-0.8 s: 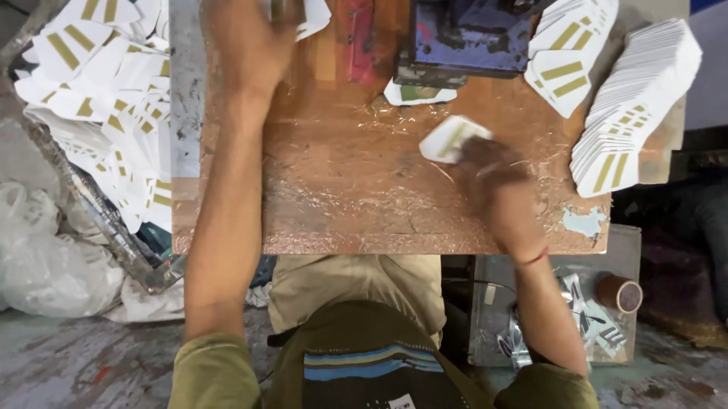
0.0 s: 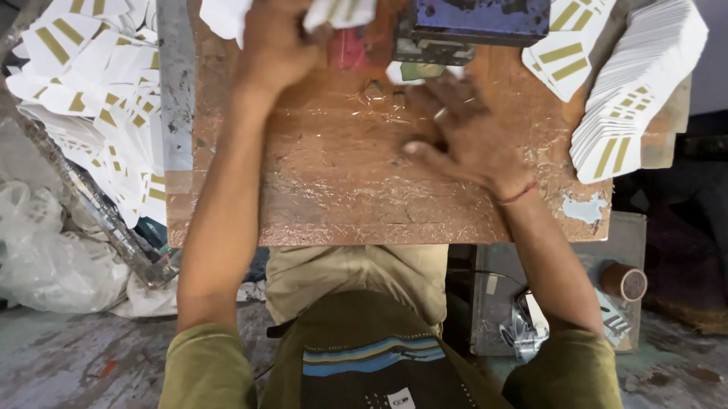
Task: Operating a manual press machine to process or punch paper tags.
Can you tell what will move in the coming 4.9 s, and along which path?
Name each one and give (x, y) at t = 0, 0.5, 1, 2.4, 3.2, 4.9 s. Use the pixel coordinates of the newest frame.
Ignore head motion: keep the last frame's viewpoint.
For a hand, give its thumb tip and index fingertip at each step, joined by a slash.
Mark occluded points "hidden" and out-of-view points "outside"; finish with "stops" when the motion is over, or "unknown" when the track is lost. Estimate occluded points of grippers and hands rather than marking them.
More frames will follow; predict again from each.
white tag with gold stripes: (339, 11) (303, 13) (292, 10) hidden hidden hidden
white tag with gold stripes: (423, 73) (412, 82) (412, 82) (340, 9) hidden hidden
white tag with gold stripes: (560, 64) (560, 64) (541, 78) (419, 82) (408, 85) (316, 24)
white tag with gold stripes: hidden hidden hidden (552, 89) (453, 130) (407, 84)
left hand: (335, 35)/(339, 14) (299, 2)/outside outside (321, 5)/outside (311, 33)/(320, 9) (298, 14)/(280, 11)
right hand: (408, 146)/(417, 91) (454, 149)/(465, 104) (561, 95)/(556, 93) (399, 167)/(408, 116) (446, 157)/(450, 136) (385, 184)/(386, 129)

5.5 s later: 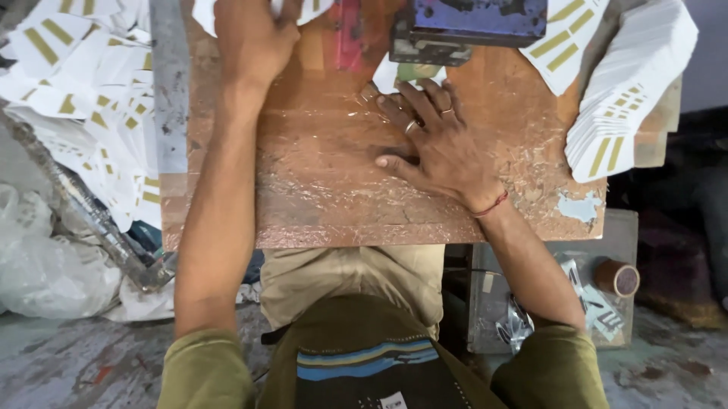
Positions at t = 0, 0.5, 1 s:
white tag with gold stripes: (313, 8) outside hidden
white tag with gold stripes: (556, 55) (549, 56) (462, 126)
left hand: (291, 5)/(276, 2) outside (308, 25)/(305, 3)
right hand: (376, 163)/(383, 101) (531, 73)/(557, 45) (472, 150)/(485, 130)

